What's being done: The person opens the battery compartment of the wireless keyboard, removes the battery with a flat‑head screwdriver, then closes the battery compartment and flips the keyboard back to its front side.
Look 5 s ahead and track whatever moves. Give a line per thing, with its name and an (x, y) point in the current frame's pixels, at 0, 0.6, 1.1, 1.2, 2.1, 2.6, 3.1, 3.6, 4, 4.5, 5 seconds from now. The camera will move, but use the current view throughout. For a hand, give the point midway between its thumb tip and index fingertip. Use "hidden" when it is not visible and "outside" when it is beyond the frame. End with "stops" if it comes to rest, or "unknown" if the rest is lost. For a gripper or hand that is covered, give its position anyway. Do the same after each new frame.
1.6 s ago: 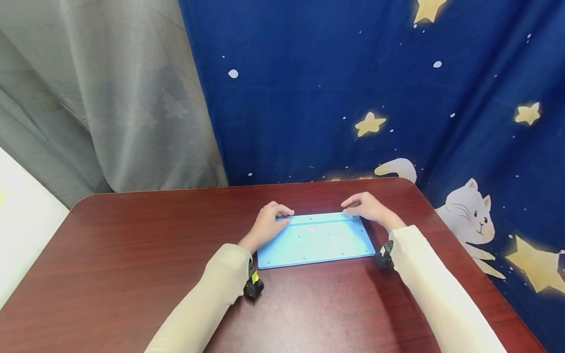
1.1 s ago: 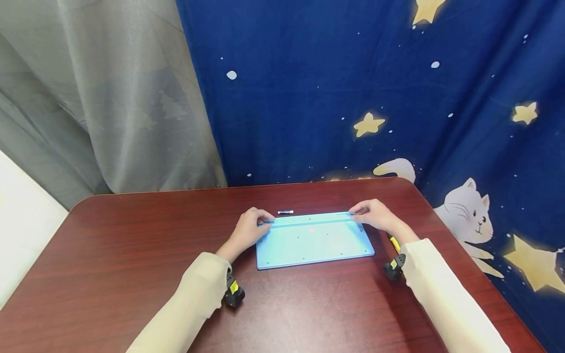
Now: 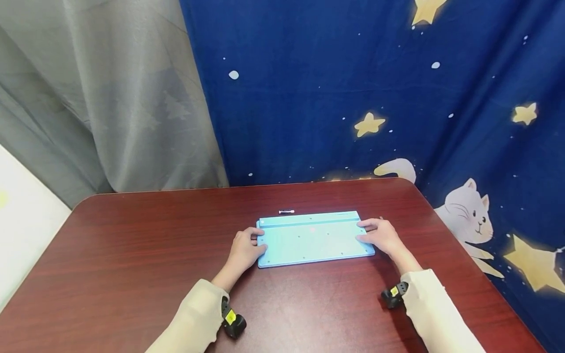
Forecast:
light blue wireless keyboard: (313, 238) (314, 237) (314, 236) (313, 236) (312, 232) (311, 230) (310, 228) (306, 224) (300, 220) (295, 219) (301, 220)
left hand: (259, 241) (258, 238) (258, 238) (257, 237) (258, 230) (258, 226) (257, 223) (254, 215) (249, 211) (246, 212) (252, 212)
right hand: (353, 231) (354, 230) (356, 229) (355, 228) (354, 228) (354, 227) (352, 224) (349, 222) (342, 226) (322, 243) (306, 242)

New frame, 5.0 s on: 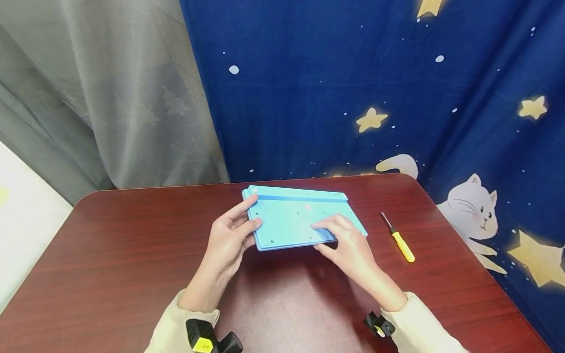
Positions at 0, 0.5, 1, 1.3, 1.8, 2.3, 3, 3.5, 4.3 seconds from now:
light blue wireless keyboard: (303, 217) (305, 213) (304, 206) (301, 203) (301, 196) (310, 196) (324, 188) (333, 186) (342, 183)
left hand: (253, 209) (261, 199) (270, 189) (273, 184) (270, 167) (275, 165) (283, 188) (280, 205) (273, 214)
right hand: (309, 239) (311, 230) (316, 224) (316, 221) (317, 215) (321, 211) (330, 202) (335, 196) (348, 195)

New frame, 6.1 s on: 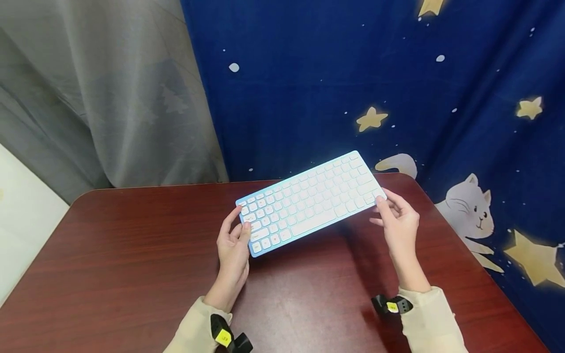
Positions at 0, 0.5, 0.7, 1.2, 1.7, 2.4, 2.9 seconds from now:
light blue wireless keyboard: (310, 203) (311, 210) (313, 217) (314, 228) (318, 234) (323, 238) (319, 239)
left hand: (239, 214) (242, 214) (245, 217) (254, 219) (255, 224) (259, 232) (257, 237)
right hand: (374, 194) (367, 197) (366, 205) (363, 223) (365, 232) (369, 236) (365, 237)

